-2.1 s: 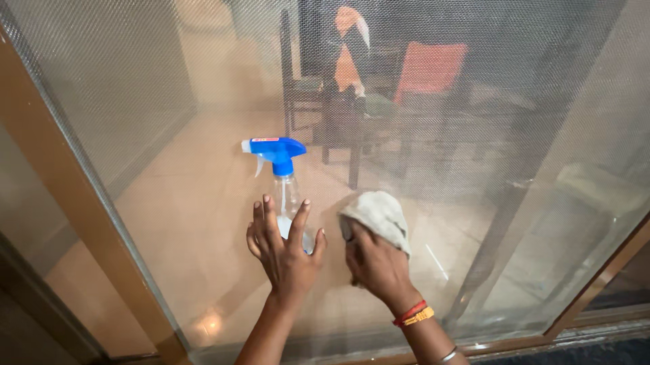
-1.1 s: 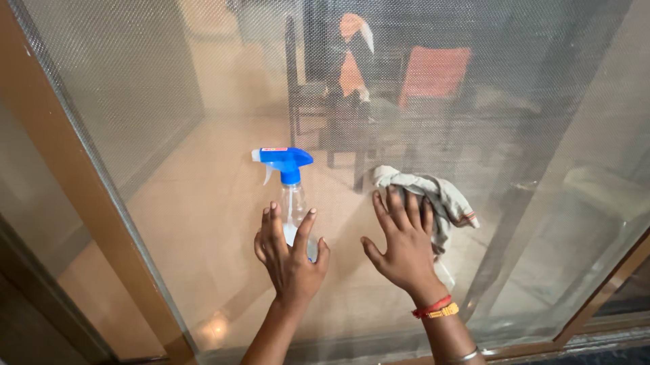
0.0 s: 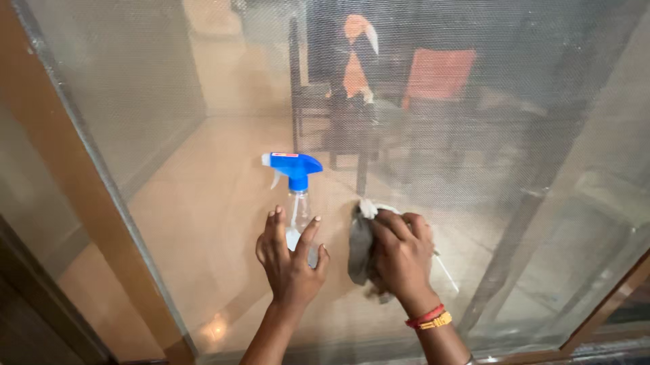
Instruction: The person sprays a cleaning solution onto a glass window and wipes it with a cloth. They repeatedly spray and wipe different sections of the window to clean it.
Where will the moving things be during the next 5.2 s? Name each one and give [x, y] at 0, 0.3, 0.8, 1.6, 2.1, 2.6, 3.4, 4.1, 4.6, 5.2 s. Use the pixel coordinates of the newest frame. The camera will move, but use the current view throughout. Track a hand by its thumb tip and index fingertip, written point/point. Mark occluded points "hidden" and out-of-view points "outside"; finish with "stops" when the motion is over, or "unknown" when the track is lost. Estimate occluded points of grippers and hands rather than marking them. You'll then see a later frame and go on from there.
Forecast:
clear spray bottle with blue trigger head: [299, 206] [300, 206] [296, 205] [251, 196] [269, 196] [291, 202] [283, 199] [286, 195] stops
grey cleaning cloth: [374, 248] [375, 237] [400, 230] [383, 238] [416, 233] [392, 235] [443, 235] [457, 231] [463, 226] [486, 226]
left hand: [321, 245]/[315, 219] [319, 245]/[316, 219] [316, 243]/[314, 216] [289, 232]/[274, 204] [298, 234]/[289, 206] [309, 241]/[308, 213] [313, 240]/[306, 214] [316, 241]/[308, 213] [320, 244]/[309, 217] [316, 243]/[308, 219]
right hand: [382, 238]/[373, 222] [357, 254]/[370, 215] [390, 234]/[411, 203] [374, 248]/[380, 213] [386, 242]/[412, 207] [378, 249]/[393, 211] [416, 249]/[438, 213] [427, 239]/[463, 209] [459, 222]/[488, 201] [477, 215]/[511, 197]

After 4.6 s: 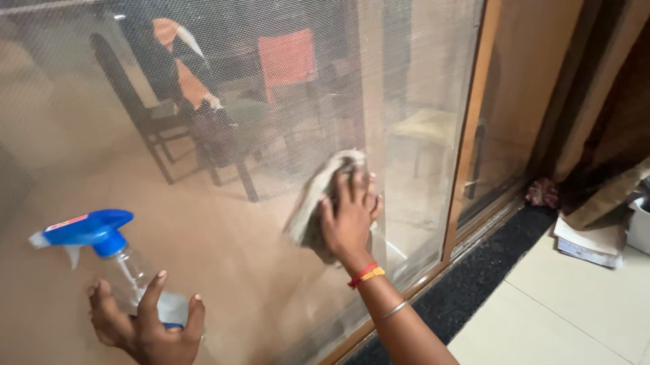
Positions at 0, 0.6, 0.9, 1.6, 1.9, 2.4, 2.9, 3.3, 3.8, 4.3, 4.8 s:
clear spray bottle with blue trigger head: [124, 268] [130, 267] [138, 265] [94, 277] [100, 273] [100, 274] [82, 288] [101, 288] [117, 286] [132, 287] [125, 288]
grey cleaning cloth: [328, 206] [346, 197] [370, 198] [343, 205] [338, 207] [347, 200] [313, 213] [296, 225] [290, 233] [268, 233] [281, 242]
left hand: [194, 297]/[164, 277] [192, 297]/[167, 278] [196, 298]/[170, 277] [176, 296]/[139, 280] [179, 295]/[141, 281] [172, 298]/[148, 280] [162, 304]/[123, 288] [165, 311]/[107, 297] [171, 313]/[121, 294] [169, 316]/[137, 295] [166, 317]/[129, 296]
right hand: [324, 203]/[339, 175] [335, 191]/[355, 163] [350, 189]/[372, 166] [306, 214]/[327, 182] [310, 207]/[329, 177] [302, 204]/[326, 175] [287, 218]/[306, 186] [257, 247]/[271, 210] [257, 252]/[265, 210] [247, 252]/[252, 210] [262, 238]/[271, 200]

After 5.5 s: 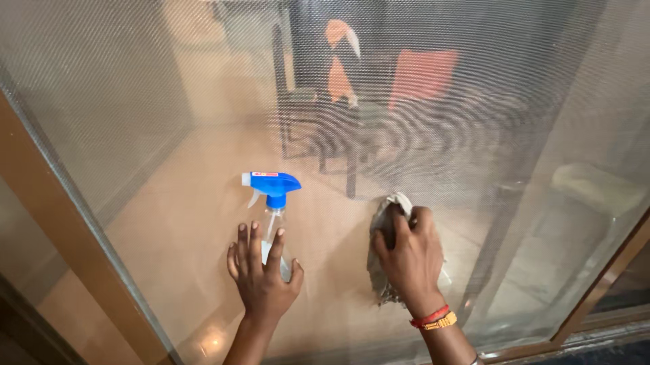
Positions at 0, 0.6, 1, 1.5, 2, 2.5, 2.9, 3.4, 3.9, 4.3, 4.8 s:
grey cleaning cloth: [393, 245] [396, 228] [393, 228] [394, 226] [412, 225] [424, 229] [383, 244] [414, 227] [404, 230] [390, 235] [414, 226]
right hand: [377, 235]/[395, 212] [354, 271]/[360, 219] [359, 264]/[388, 200] [360, 249]/[387, 198] [362, 249]/[377, 208] [377, 242]/[398, 205] [384, 240]/[378, 213] [377, 237]/[400, 201] [377, 240]/[396, 210] [359, 252]/[374, 218] [390, 231]/[410, 203]

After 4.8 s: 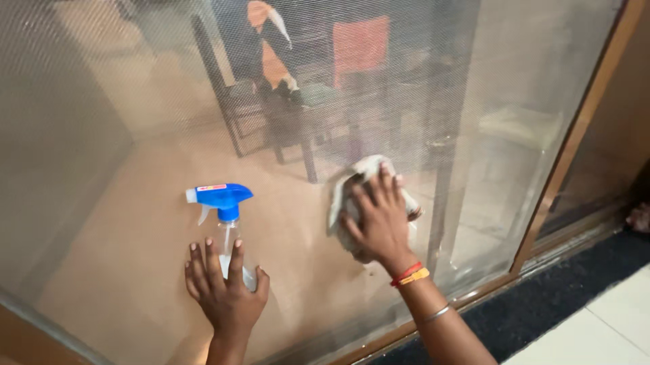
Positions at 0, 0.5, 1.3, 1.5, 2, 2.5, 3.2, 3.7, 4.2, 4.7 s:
clear spray bottle with blue trigger head: [230, 235] [232, 231] [228, 231] [231, 232] [239, 232] [235, 227] [200, 231] [197, 239] stops
grey cleaning cloth: [370, 205] [389, 197] [425, 190] [418, 195] [381, 210] [338, 227] [351, 224] [308, 141] [307, 160] [307, 148]
left hand: [254, 265]/[237, 239] [258, 262]/[241, 238] [257, 261]/[238, 237] [257, 261]/[240, 238] [263, 263]/[245, 239] [260, 266]/[239, 238] [242, 259]/[208, 238] [244, 262]/[207, 248] stops
right hand: [347, 215]/[362, 183] [374, 191]/[395, 164] [407, 178]/[434, 152] [378, 206]/[398, 174] [350, 227]/[361, 192] [313, 233]/[323, 197] [325, 227]/[340, 192] [261, 143]/[276, 88] [266, 172]/[273, 118] [261, 150]/[280, 86]

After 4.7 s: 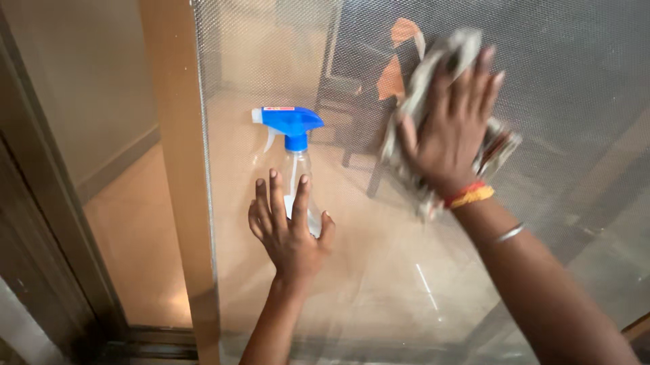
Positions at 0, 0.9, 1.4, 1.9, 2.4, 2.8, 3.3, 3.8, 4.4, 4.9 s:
clear spray bottle with blue trigger head: [297, 168] [302, 162] stops
grey cleaning cloth: [447, 124] [449, 85] [382, 157] [423, 102] [392, 160] [458, 94] [485, 108] [495, 137] [494, 146] [452, 123]
left hand: [324, 212]/[304, 177] [325, 207]/[307, 170] [327, 207]/[312, 169] [328, 206]/[311, 168] [331, 206]/[316, 167] stops
right hand: [398, 108]/[453, 49] [404, 65]/[468, 5] [333, 160]/[350, 109] [363, 90]/[404, 25] [343, 170]/[349, 121] [399, 84]/[447, 19] [436, 86]/[501, 32] [447, 116]/[504, 68] [446, 126]/[498, 77] [401, 107]/[447, 49]

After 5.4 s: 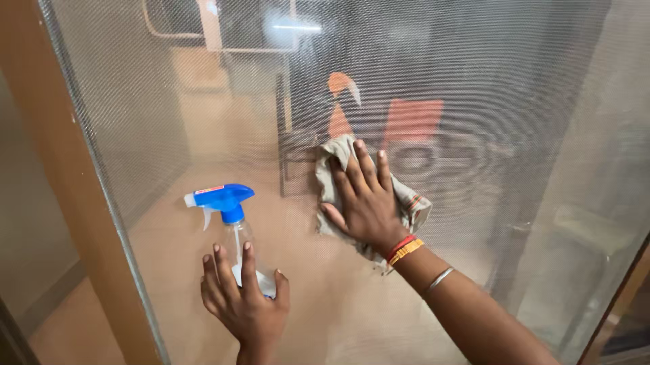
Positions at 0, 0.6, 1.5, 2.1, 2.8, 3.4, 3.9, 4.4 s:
clear spray bottle with blue trigger head: [238, 237] [238, 237] [246, 239] [256, 248] [263, 247] [269, 248] stops
grey cleaning cloth: [366, 201] [423, 189] [404, 286] [396, 284] [392, 285] [392, 285] [391, 290] [392, 269]
left hand: [274, 271]/[247, 245] [275, 271]/[249, 246] [279, 275]/[256, 246] [280, 285]/[265, 254] [292, 288]/[273, 254] [296, 290]/[280, 253] stops
right hand: [322, 205]/[337, 159] [382, 176]/[419, 136] [383, 268]/[410, 250] [372, 270]/[400, 248] [368, 273]/[395, 250] [369, 275]/[395, 252] [364, 282]/[390, 259] [361, 269]/[386, 242]

